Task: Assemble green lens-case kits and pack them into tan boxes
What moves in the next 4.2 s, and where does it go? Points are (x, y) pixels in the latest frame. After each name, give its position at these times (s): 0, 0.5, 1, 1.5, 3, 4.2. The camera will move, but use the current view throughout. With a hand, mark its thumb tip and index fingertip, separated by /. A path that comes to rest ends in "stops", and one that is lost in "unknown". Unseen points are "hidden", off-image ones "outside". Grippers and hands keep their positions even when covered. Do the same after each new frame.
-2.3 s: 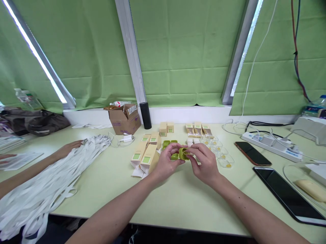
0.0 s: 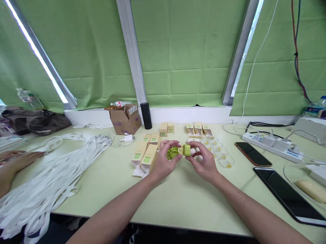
left hand: (182, 155)/(180, 145) (181, 153)/(181, 154) (180, 152)/(180, 155) (180, 152)/(180, 154) (183, 157)/(185, 145) (182, 155)/(184, 145)
right hand: (188, 156)/(188, 145) (188, 157)/(187, 147) (187, 157)/(186, 147) (186, 156)/(186, 147) (188, 157)/(186, 144) (189, 157)/(183, 151)

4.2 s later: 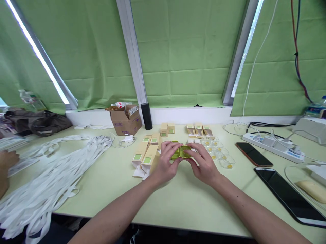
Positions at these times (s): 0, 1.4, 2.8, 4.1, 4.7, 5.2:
green plastic case cap: (184, 152) (182, 149) (186, 152) (173, 144) (176, 145) (179, 148)
left hand: (182, 156)/(184, 146) (182, 154)/(180, 142) (185, 155)/(179, 141) (171, 143)/(174, 143) (175, 146)/(177, 142) (177, 148)/(179, 143)
right hand: (189, 157)/(183, 151) (187, 158)/(189, 144) (190, 153)/(185, 150) (195, 148)/(194, 147) (197, 148)/(192, 142) (193, 152)/(189, 142)

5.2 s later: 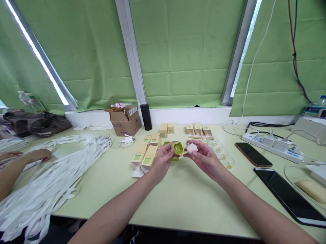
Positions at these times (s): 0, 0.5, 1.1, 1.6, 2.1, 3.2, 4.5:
white plastic case insert: (192, 148) (189, 148) (187, 151) (187, 151) (187, 153) (183, 150) (181, 153)
left hand: (176, 149)/(179, 144) (177, 147)/(177, 141) (184, 153)/(180, 145) (185, 154)/(181, 146) (186, 156)/(181, 149) (181, 156)/(179, 140) (180, 152)/(183, 152)
right hand: (193, 152)/(189, 142) (188, 151)/(188, 144) (185, 152)/(185, 146) (184, 152)/(183, 147) (185, 151)/(183, 147) (182, 147)/(180, 147) (181, 157)/(178, 148)

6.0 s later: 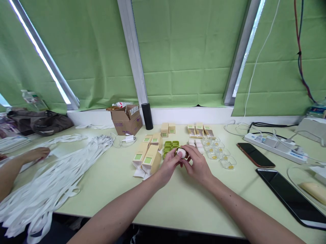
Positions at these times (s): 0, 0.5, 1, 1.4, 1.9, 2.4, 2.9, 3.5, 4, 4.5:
green plastic case cap: (179, 152) (179, 151) (182, 151) (183, 152) (173, 145) (171, 142) stops
white plastic case insert: (182, 153) (182, 152) (180, 149) (178, 147) (177, 145) (174, 143) stops
clear case cup with yellow label: (229, 163) (229, 163) (229, 163) (229, 163) (229, 163) (229, 163) (193, 150) (187, 148) (189, 145) (192, 145)
left hand: (183, 152)/(184, 154) (180, 149)/(186, 155) (178, 151)/(178, 140) (177, 154)/(183, 146) (175, 145)/(175, 145) (170, 142)/(172, 144) stops
right hand: (183, 157)/(179, 148) (182, 157)/(184, 146) (188, 147)/(191, 145) (187, 147)/(188, 151) (209, 136)/(209, 138) (243, 167)/(236, 170) (192, 150)/(196, 155) (186, 144)/(185, 142) (186, 147)/(187, 140) (196, 142)/(191, 144)

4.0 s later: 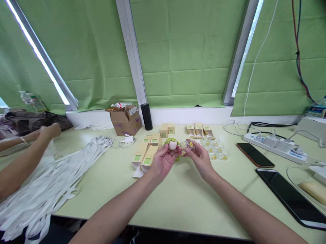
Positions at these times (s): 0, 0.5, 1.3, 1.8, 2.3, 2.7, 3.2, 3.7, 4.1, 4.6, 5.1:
green plastic case cap: (172, 143) (171, 144) (170, 143) (172, 144) (176, 146) (178, 146) (179, 147) (183, 146) (185, 143) (188, 142) (179, 149)
white plastic case insert: (173, 145) (172, 144) (173, 144) (176, 146) (180, 148) (181, 150) (182, 150) hidden hidden hidden hidden
clear case cup with yellow label: (187, 146) (191, 146) (185, 149) (183, 151) (184, 152) (184, 152) (184, 152) (186, 148) (189, 145) (191, 146) (186, 153)
left hand: (169, 144)/(172, 144) (169, 144)/(171, 144) (171, 145)/(171, 143) (173, 146)/(174, 145) (178, 148)/(175, 146) (180, 149)/(175, 147) (179, 150)/(176, 146) (176, 148)/(176, 144) (178, 149)/(177, 144) (175, 147)/(174, 151) (184, 152)/(179, 145)
right hand: (185, 148)/(186, 140) (195, 143)/(190, 145) (185, 156)/(185, 145) (183, 157)/(185, 146) (181, 157)/(186, 146) (181, 158)/(186, 147) (180, 158)/(186, 147) (187, 151)/(190, 145) (194, 143)/(184, 148) (195, 143)/(186, 148) (181, 157)/(186, 147)

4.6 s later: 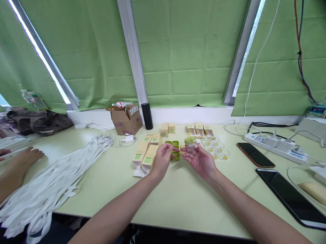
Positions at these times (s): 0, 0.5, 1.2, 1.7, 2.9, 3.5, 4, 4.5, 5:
green plastic case cap: (189, 142) (180, 148) (189, 163) (189, 165) hidden (190, 166) hidden hidden hidden
small gold ring handle: (177, 143) (175, 144) (188, 160) (188, 162) hidden hidden hidden hidden hidden
clear case cup with yellow label: (192, 145) (186, 152) (188, 169) (189, 171) (188, 171) (188, 171) hidden hidden hidden
tan box with green label: hidden hidden (191, 128) (191, 129) (169, 133) (185, 141) (187, 159) (186, 157) (187, 159)
left hand: (176, 146)/(175, 150) (184, 151)/(180, 145) (190, 172)/(190, 161) (191, 174)/(190, 165) (168, 137)/(173, 139) (185, 155)/(182, 144) (178, 156)/(180, 149) (175, 154)/(178, 153) (179, 157)/(180, 147)
right hand: (196, 142)/(187, 147) (181, 156)/(187, 146) (195, 139)/(192, 140) (191, 136)/(192, 138) (186, 163)/(180, 163) (187, 152)/(185, 144) (192, 156)/(187, 146) (194, 158)/(194, 150) (192, 162)/(191, 147)

